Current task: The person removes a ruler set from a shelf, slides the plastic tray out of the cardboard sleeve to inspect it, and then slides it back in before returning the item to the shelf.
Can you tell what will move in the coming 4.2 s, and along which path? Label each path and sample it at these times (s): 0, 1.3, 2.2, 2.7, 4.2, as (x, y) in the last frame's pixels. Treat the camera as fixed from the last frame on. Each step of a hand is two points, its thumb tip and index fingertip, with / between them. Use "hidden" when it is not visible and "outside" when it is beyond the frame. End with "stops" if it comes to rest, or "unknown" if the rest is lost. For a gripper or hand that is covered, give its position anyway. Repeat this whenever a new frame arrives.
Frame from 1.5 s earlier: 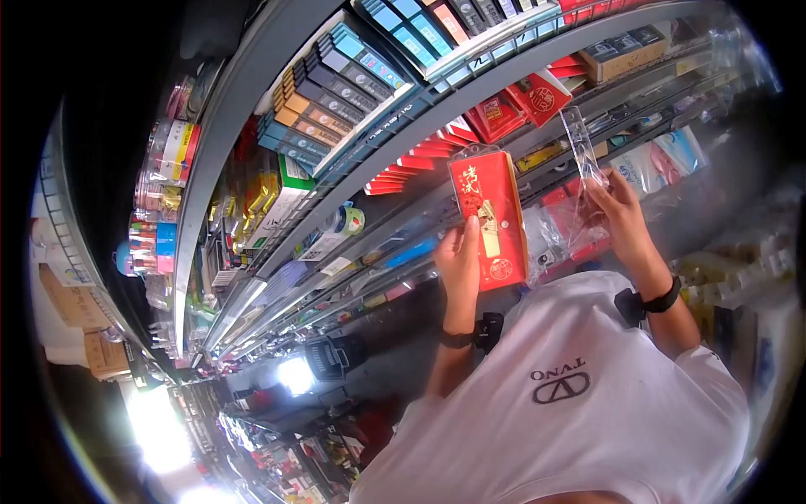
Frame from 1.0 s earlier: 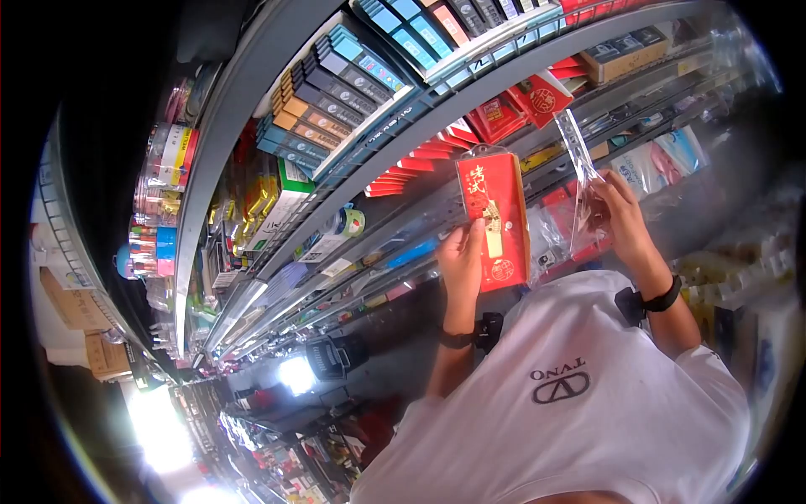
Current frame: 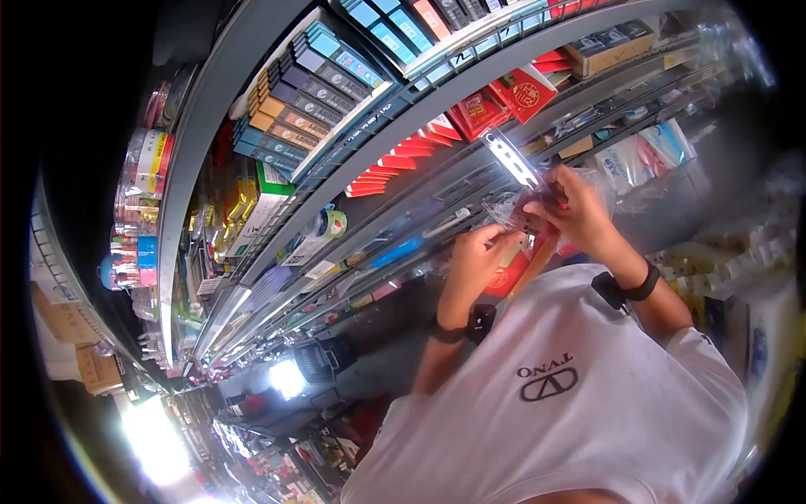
red stationery pouch with gold lettering: (520, 252) (509, 229) (524, 245) (515, 236) (531, 244)
clear plastic ruler set: (521, 171) (533, 173) (507, 221) (518, 221) (521, 217)
left hand: (519, 235)/(513, 235) (489, 228)/(491, 231) (518, 248)/(513, 242) (513, 233)/(503, 236) (534, 247)/(519, 236)
right hand: (528, 210)/(543, 189) (567, 184)/(556, 192) (530, 235)/(529, 215) (534, 241)/(530, 221) (534, 218)/(532, 202)

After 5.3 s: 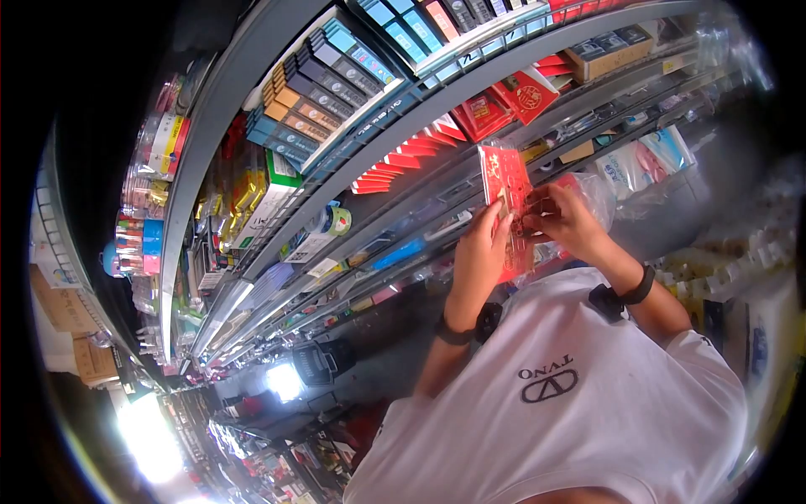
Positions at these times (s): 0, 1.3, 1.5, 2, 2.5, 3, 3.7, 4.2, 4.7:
red stationery pouch with gold lettering: (506, 212) (488, 209) (496, 207) (507, 204) (509, 202) (512, 204) (510, 195) (512, 196) (517, 199)
clear plastic ruler set: (531, 212) (542, 179) (541, 179) (530, 197) (534, 198) (550, 165) (530, 190) hidden hidden
left hand: (509, 219)/(500, 201) (476, 219)/(455, 183) (483, 217)/(462, 187) (531, 243)/(485, 181) (525, 231)/(487, 180) (511, 224)/(490, 186) (522, 227)/(476, 183) (525, 226)/(480, 188) (530, 226)/(489, 185)
right hand: (530, 218)/(526, 201) (536, 199)/(533, 186) (536, 202)/(531, 187) (531, 221)/(527, 205) (537, 222)/(527, 204) (549, 183)/(544, 170) (531, 216)/(528, 193) (530, 222)/(534, 207) (531, 223)/(532, 212)

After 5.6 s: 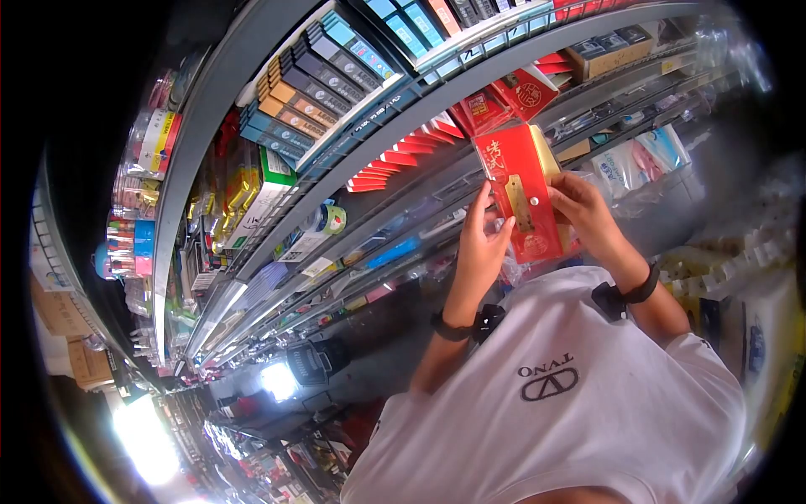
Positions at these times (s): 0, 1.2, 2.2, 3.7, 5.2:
red stationery pouch with gold lettering: (521, 194) (518, 196) (516, 193) (496, 202) (539, 205)
left hand: (512, 221)/(488, 182) (503, 216)/(497, 196) (501, 214)/(494, 193) (510, 216)/(493, 193) (513, 231)/(510, 207)
right hand: (549, 191)/(537, 185) (553, 198)/(543, 185) (550, 199)/(542, 186) (536, 210)/(542, 206) (536, 226)/(532, 207)

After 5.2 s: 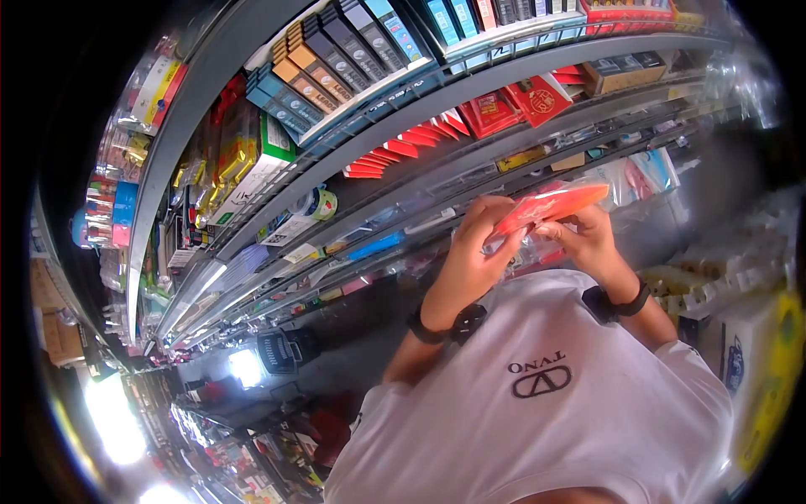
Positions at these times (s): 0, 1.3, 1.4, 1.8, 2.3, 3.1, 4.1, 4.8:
red stationery pouch with gold lettering: (548, 209) (550, 185) (551, 187) (544, 192) (528, 197) (524, 216) (518, 182) (519, 199)
left hand: (521, 232)/(520, 209) (518, 243)/(493, 208) (517, 242)/(492, 205) (501, 236)/(482, 203) (468, 221)/(467, 203) (433, 228)/(438, 219) (473, 229)/(469, 226) (479, 245)/(477, 237)
right hand: (541, 231)/(539, 211) (560, 204)/(560, 178) (562, 203)/(560, 181) (582, 198)/(578, 182) (587, 200)/(578, 194) (602, 207)/(591, 190) (574, 215)/(557, 197) (544, 231)/(538, 223)

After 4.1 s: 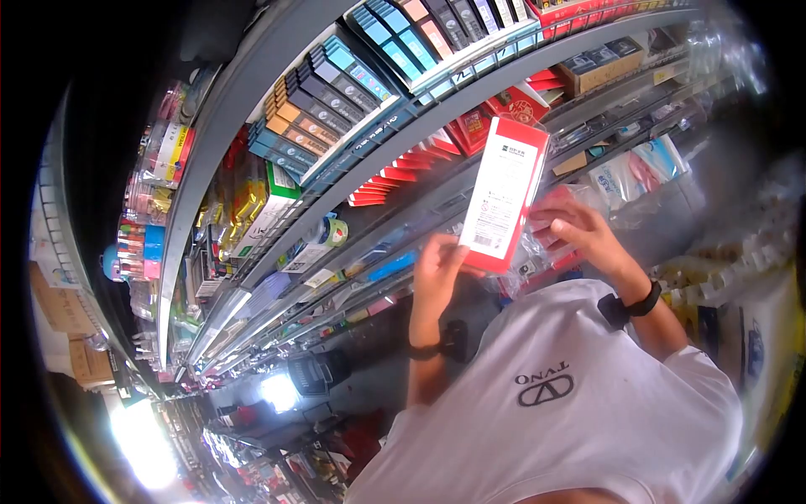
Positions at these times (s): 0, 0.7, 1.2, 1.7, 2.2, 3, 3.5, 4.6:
red stationery pouch with gold lettering: (502, 194) (507, 210) (504, 207) (499, 208) (478, 202) (481, 149) (438, 149) hidden
left hand: (464, 243)/(462, 241) (474, 258)/(473, 251) (474, 254)/(472, 246) (484, 257)/(480, 247) (477, 241)/(472, 239) (450, 170)/(438, 154) (433, 161)/(411, 139) (441, 152)/(432, 139)
right hand: (557, 220)/(543, 203) (532, 238)/(527, 231) (530, 235)/(524, 227) (526, 230)/(523, 224) (525, 219)/(520, 202) (507, 178)/(498, 155) (450, 156)/(436, 130) (481, 129)/(487, 113)

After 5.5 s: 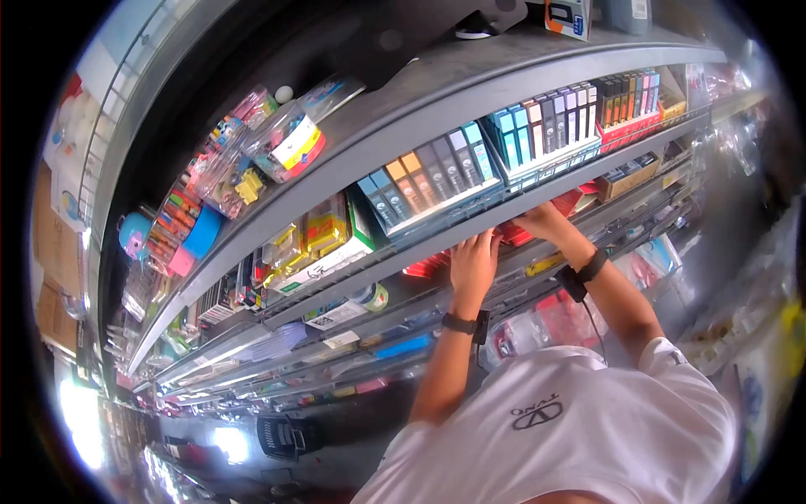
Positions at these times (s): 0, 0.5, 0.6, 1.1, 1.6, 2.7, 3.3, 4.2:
red stationery pouch with white label: hidden hidden hidden hidden (570, 203) (567, 244) (587, 294) (575, 298)
left hand: (499, 237)/(494, 220) (498, 237)/(492, 225) (498, 238)/(492, 227) (497, 239)/(491, 228) (499, 237)/(492, 226) (510, 241)/(508, 225) (536, 303)/(542, 303) (518, 312)/(508, 294)
right hand: (512, 215)/(505, 200) (516, 208)/(514, 197) (517, 212)/(514, 197) (522, 212)/(519, 196) (564, 188)/(557, 188) (613, 272)/(611, 256) (635, 299)/(633, 289) (616, 307)/(614, 293)

